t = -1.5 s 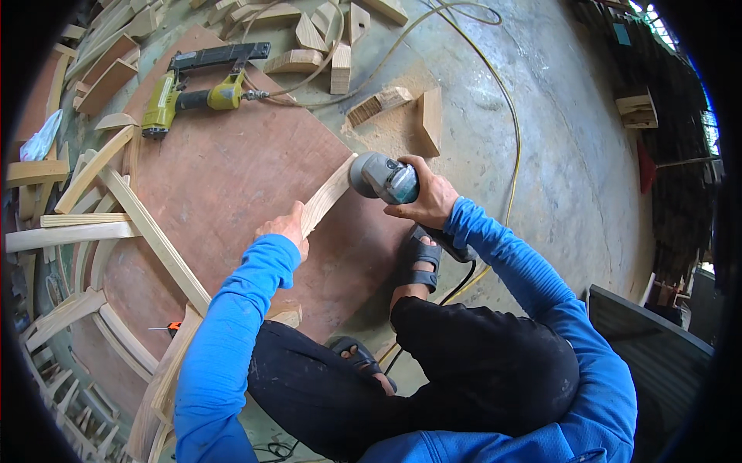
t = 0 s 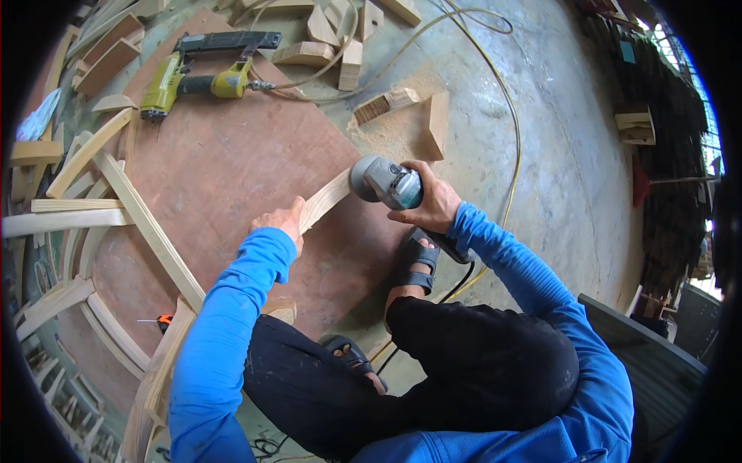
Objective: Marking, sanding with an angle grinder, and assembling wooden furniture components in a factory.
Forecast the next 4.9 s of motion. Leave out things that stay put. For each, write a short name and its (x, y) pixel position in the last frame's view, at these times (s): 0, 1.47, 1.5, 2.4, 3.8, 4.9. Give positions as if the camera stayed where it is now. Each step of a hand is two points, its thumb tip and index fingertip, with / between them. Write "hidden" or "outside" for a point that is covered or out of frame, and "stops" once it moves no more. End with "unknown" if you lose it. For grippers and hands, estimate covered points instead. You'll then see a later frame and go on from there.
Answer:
teal and grey angle grinder: (407, 196) (409, 185) (408, 187) (404, 192) (388, 196) (413, 194)
right hand: (396, 216)/(406, 166) (395, 206)/(405, 156) (396, 207)/(405, 157) (393, 211)/(400, 162) (378, 219)/(382, 165) (401, 210)/(413, 163)

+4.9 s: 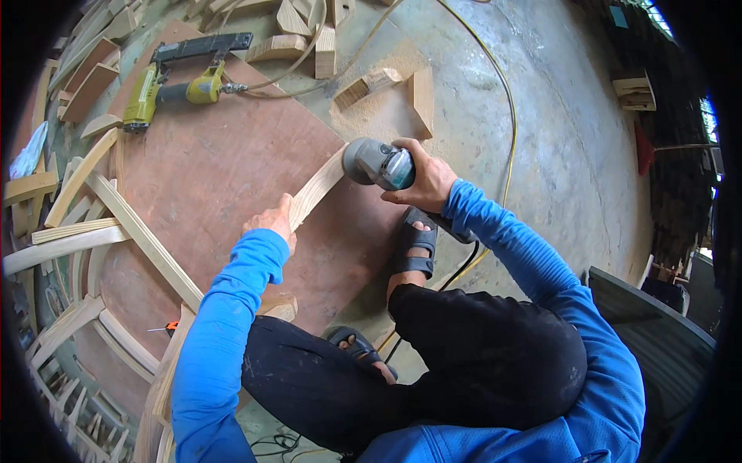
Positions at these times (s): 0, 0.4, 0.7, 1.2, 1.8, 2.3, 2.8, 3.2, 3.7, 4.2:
teal and grey angle grinder: (402, 176) (387, 195) (406, 179) (408, 180) (390, 198) (409, 170) (406, 160) (438, 172) (457, 176) (423, 187)
right hand: (391, 194)/(400, 144) (380, 217)/(383, 162) (396, 199)/(405, 148) (394, 202)/(403, 152) (380, 218)/(381, 163) (394, 188)/(405, 138) (393, 181)/(408, 133) (420, 185)/(437, 142) (440, 189)/(458, 149) (411, 209)/(423, 156)

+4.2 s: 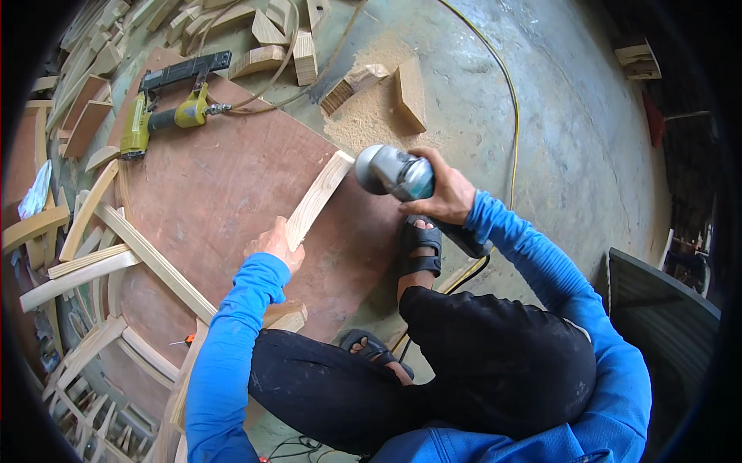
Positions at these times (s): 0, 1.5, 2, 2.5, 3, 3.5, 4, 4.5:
teal and grey angle grinder: (417, 185) (392, 183) (411, 166) (397, 163) (388, 180) (380, 178) (409, 183) (400, 170)
right hand: (406, 209)/(414, 152) (383, 208)/(389, 154) (394, 187)/(409, 135) (385, 185)/(393, 131) (381, 202)/(384, 148) (374, 201)/(377, 147) (404, 204)/(408, 146) (387, 192)/(398, 139)

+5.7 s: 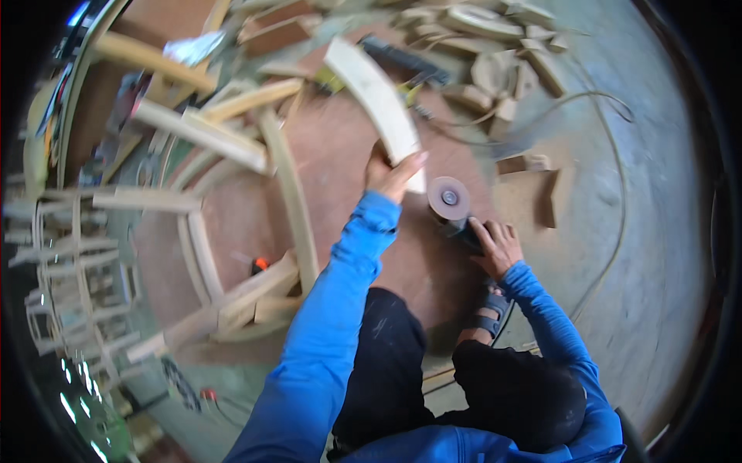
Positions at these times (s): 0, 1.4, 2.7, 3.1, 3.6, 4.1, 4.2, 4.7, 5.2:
short curved wooden piece: (381, 106) (92, 382) (209, 224) (284, 227) (294, 200) (297, 194) (297, 192) (295, 198) (322, 208)
teal and grey angle grinder: (460, 222) (479, 241) stops
left hand: (423, 153)/(406, 136) (115, 433)/(139, 449) (208, 269)/(219, 255) (190, 274)/(205, 266) (191, 254)/(206, 258) (190, 250)/(207, 255) (191, 250)/(207, 256) (211, 252)/(222, 253) (197, 267)/(211, 270)
right hand: (480, 256)/(477, 218) (452, 368)/(450, 340) (196, 236)/(234, 241) (276, 234)/(304, 227) (295, 215)/(308, 210) (295, 210)/(312, 207) (296, 210)/(312, 207) (288, 225)/(307, 214) (310, 224)/(330, 222)

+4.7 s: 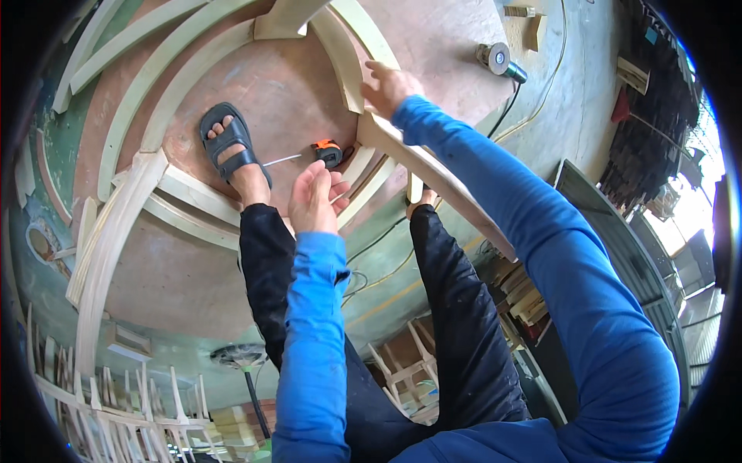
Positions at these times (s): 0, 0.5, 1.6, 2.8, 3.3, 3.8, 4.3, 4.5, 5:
short curved wooden piece: (343, 56) (359, 57) (346, 52) (328, 44) (325, 42) (359, 64) (347, 64) (352, 65) (363, 72)
left hand: (325, 176)/(321, 168) (388, 200)/(389, 189) (381, 191)/(381, 179) (381, 193)/(382, 181) (379, 193)/(377, 181) (348, 157)/(346, 133) (327, 64)/(344, 56) (335, 60)/(349, 57) (355, 61)/(356, 55)
right hand: (359, 89)/(369, 69) (356, 78)/(374, 68) (350, 68)/(358, 62) (333, 57)/(335, 51) (333, 59)/(333, 48) (413, 73)/(406, 60) (389, 63)/(373, 74) (390, 64)/(374, 78) (403, 65)/(381, 79)

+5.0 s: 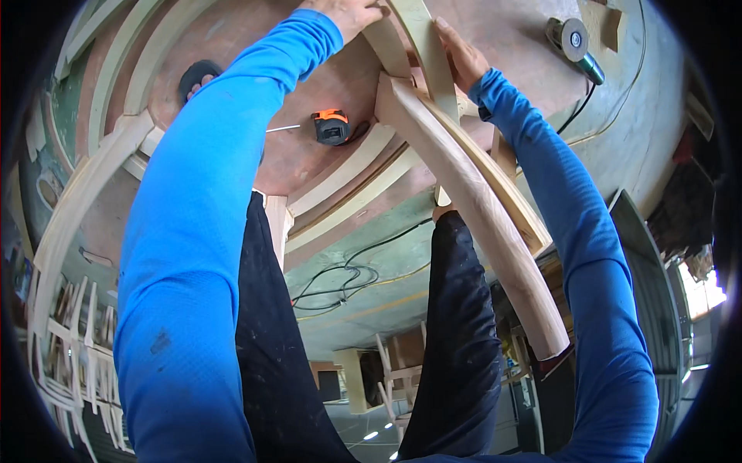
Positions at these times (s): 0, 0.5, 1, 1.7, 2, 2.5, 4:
short curved wooden piece: (378, 29) (364, 11) (366, 9) (362, 14) (367, 10) (407, 1) outside
left hand: (367, 15)/(370, 8) (359, 15)/(376, 8) (361, 15)/(379, 7) (350, 17)/(373, 7) (349, 23)/(378, 10) (374, 39)/(382, 12) (335, 34)/(328, 22)
right hand: (435, 25)/(411, 44) (436, 24)/(411, 43) (435, 24)/(409, 44) (453, 26)/(430, 38) (459, 31)/(436, 43) (419, 31)/(429, 5) (461, 1)/(444, 9)

